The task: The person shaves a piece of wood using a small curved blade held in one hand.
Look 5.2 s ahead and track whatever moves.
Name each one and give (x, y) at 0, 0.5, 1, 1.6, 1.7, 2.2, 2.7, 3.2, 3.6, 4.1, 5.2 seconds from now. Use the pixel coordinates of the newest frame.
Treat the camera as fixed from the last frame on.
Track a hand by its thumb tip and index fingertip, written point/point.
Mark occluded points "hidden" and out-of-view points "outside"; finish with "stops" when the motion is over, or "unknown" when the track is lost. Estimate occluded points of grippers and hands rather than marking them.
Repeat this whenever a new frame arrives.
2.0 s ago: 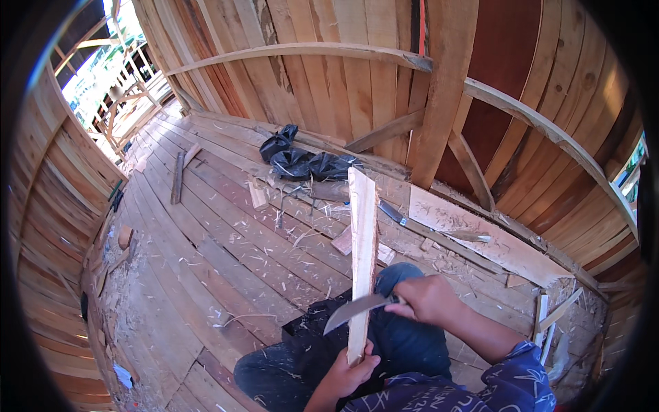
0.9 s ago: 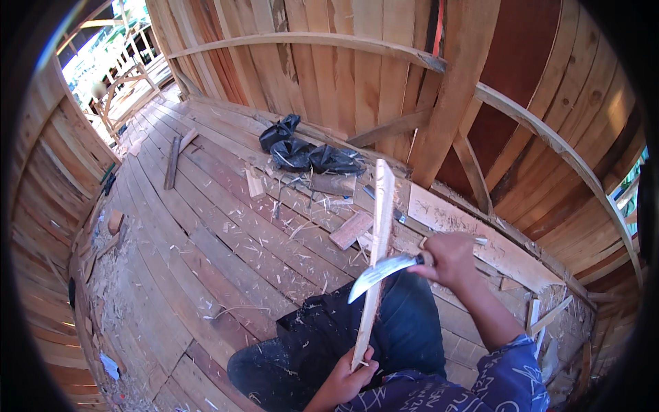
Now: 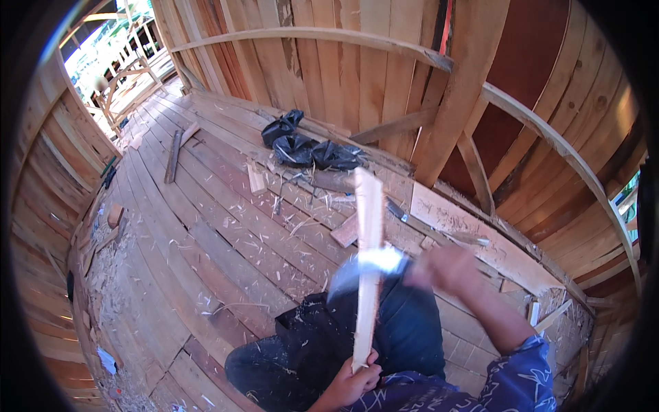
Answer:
tapered piece of wood: (369, 270) (378, 274) (366, 281) (363, 277) (367, 268) (375, 279) (383, 279) (390, 283) (408, 291) (404, 287) (353, 283)
curved knife with wooden handle: (378, 262) (416, 222) (371, 315) (371, 273) (376, 282) (390, 274) (386, 291) (458, 233) (499, 210) (407, 279) (408, 268)
left hand: (379, 369)/(373, 364) (383, 377)/(376, 371) (379, 379)/(372, 370) (378, 376)/(369, 367) (376, 375)/(366, 368) (373, 386)/(367, 373) (376, 386)/(369, 374) (381, 383)/(376, 371) (377, 391)/(373, 380) (376, 386)/(373, 376) (346, 367)/(333, 354)
right hand: (416, 268)/(435, 256) (427, 261)/(445, 252) (397, 310)/(423, 288) (401, 292)/(417, 277) (402, 300)/(410, 288) (404, 285)/(415, 277) (402, 314)/(407, 306) (444, 267)/(448, 267) (473, 241)/(471, 252) (416, 312)/(423, 303) (406, 312)/(410, 310)

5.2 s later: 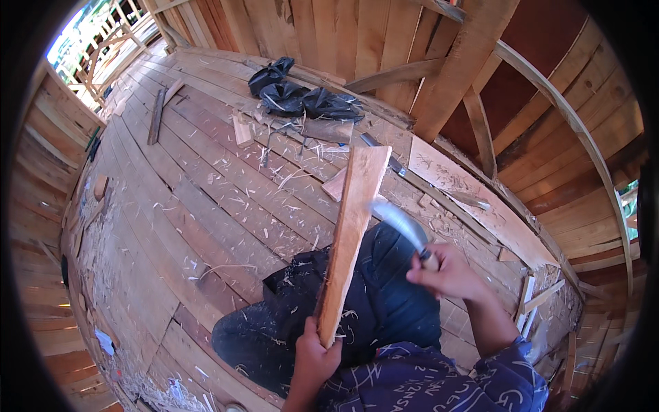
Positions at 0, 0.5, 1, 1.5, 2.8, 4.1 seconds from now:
tapered piece of wood: (347, 242) (355, 243) (349, 249) (361, 252) (332, 247) (336, 242)
curved knife with wooden handle: (410, 229) (386, 248) (386, 241) (390, 252) (518, 171) (540, 167)
left hand: (339, 337)/(325, 322) (331, 340)/(315, 326) (329, 344)/(313, 328) (330, 345)/(316, 329) (316, 336)/(300, 323) (318, 331)/(304, 321)
right hand: (407, 279)/(411, 277) (394, 290)/(400, 291) (403, 281)/(413, 276) (410, 282)/(413, 277) (486, 190)/(486, 200) (501, 185)/(499, 196)

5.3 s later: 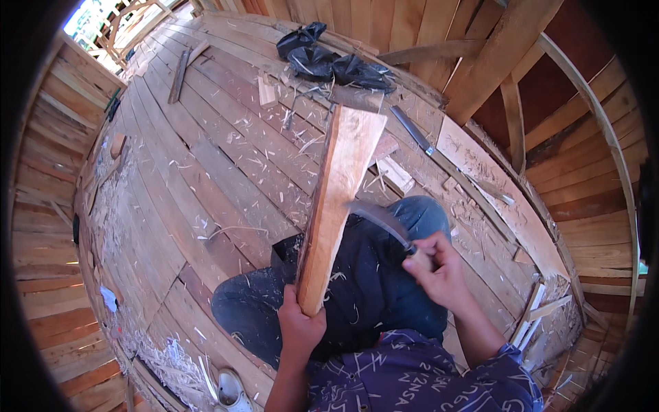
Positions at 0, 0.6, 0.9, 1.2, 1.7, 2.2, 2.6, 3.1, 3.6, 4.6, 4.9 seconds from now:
tapered piece of wood: (333, 206) (348, 212) (223, 186) (324, 211) (338, 211) (354, 225) (351, 216) (358, 226) (357, 228) stops
curved knife with wooden handle: (394, 229) (446, 187) (425, 195) (353, 246) (437, 194) (398, 230) (395, 227) (440, 177) (418, 199) (381, 259) (384, 252)
left hand: (321, 303)/(306, 292) (319, 307)/(307, 294) (279, 297)/(258, 279) (305, 301)/(293, 286) (309, 304)/(296, 290) (313, 308)/(302, 290) (311, 307)/(300, 285) (312, 309)/(302, 292) stops
right hand: (403, 266)/(415, 250) (455, 219)/(464, 211) (428, 230)/(436, 219) (373, 273)/(380, 254) (450, 232)/(432, 219) (433, 250)/(424, 250) (423, 258)/(415, 245) (438, 234)/(429, 232) (433, 237)/(423, 223) (428, 246)/(416, 239) (426, 245)/(418, 238)

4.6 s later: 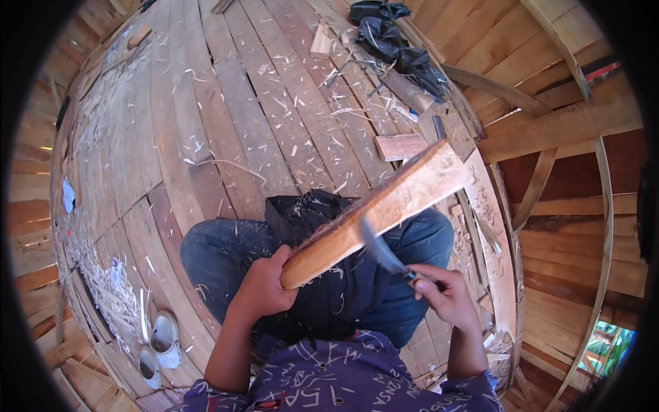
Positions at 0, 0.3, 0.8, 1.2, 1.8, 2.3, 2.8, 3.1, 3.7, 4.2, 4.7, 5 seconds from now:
curved knife with wooden handle: (388, 259) (393, 253) (412, 237) (461, 214) (408, 244) (410, 236) (391, 242) (390, 240) (414, 230) (432, 219) (411, 229) (396, 240)
right hand: (439, 265)/(429, 253) (437, 262)/(430, 252) (437, 267)/(429, 253) (446, 258)/(437, 245) (430, 269)/(413, 268) (422, 268)/(418, 252) (409, 279)/(393, 267) (402, 275)/(398, 261) (414, 275)/(410, 258) (424, 267)/(418, 249) (436, 262)/(427, 254) (420, 268)/(413, 258)

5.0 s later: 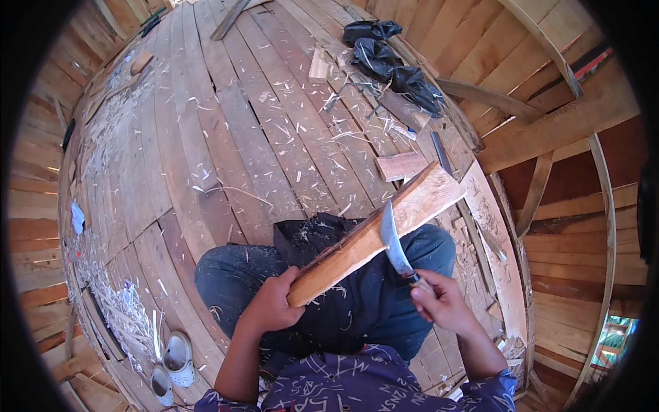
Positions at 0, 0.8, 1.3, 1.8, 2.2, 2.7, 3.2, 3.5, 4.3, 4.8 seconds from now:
tapered piece of wood: (371, 236) (374, 238) (375, 230) (376, 233) (372, 234) (375, 234) (377, 242) (381, 247) (374, 237) (375, 242)
curved knife with wooden handle: (398, 257) (401, 258) (425, 237) (436, 230) (362, 277) (439, 238) (431, 246) (471, 235) (404, 255) (376, 275)
right hand: (423, 283)/(416, 274) (441, 271)/(433, 272) (447, 263)/(434, 263) (427, 274)/(416, 267) (394, 296)/(384, 287) (427, 281)/(425, 263) (421, 285)/(417, 274) (434, 277)/(428, 267) (398, 298)/(403, 288) (398, 296)/(405, 286)

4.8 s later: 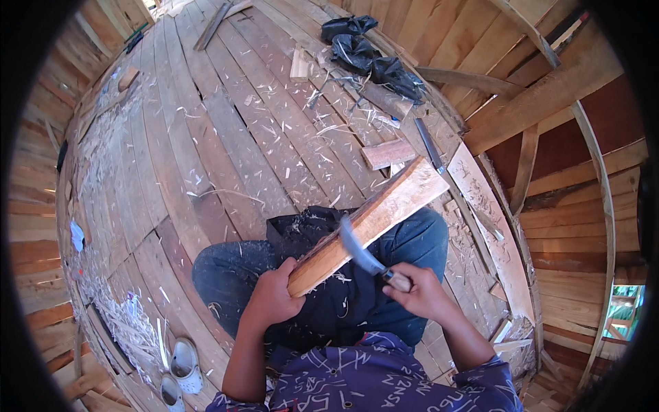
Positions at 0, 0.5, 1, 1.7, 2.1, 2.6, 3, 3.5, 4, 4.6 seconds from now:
tapered piece of wood: (364, 228) (365, 237) (367, 233) (359, 226) (361, 228) (361, 226) (353, 221) (354, 222) (349, 217) (289, 190)
curved knife with wooden handle: (368, 261) (377, 247) (407, 235) (419, 218) (352, 264) (377, 237) (386, 226) (385, 220) (342, 256) (369, 237)
left hand: (300, 295)/(295, 272) (291, 299)/(301, 273) (291, 298)/(304, 273) (290, 297)/(302, 272) (291, 297)/(304, 271) (291, 295)/(302, 270) (289, 295)/(301, 269) (291, 295)/(301, 269) (293, 293)/(297, 269) (312, 287)/(305, 266)
right hand: (392, 279)/(398, 268) (390, 274)/(396, 265) (394, 277)/(401, 271) (391, 263)/(397, 257) (380, 276)/(386, 271) (384, 270)/(391, 264) (374, 271)/(378, 265) (376, 258)/(382, 252) (365, 280)/(370, 271) (358, 285)/(369, 281)

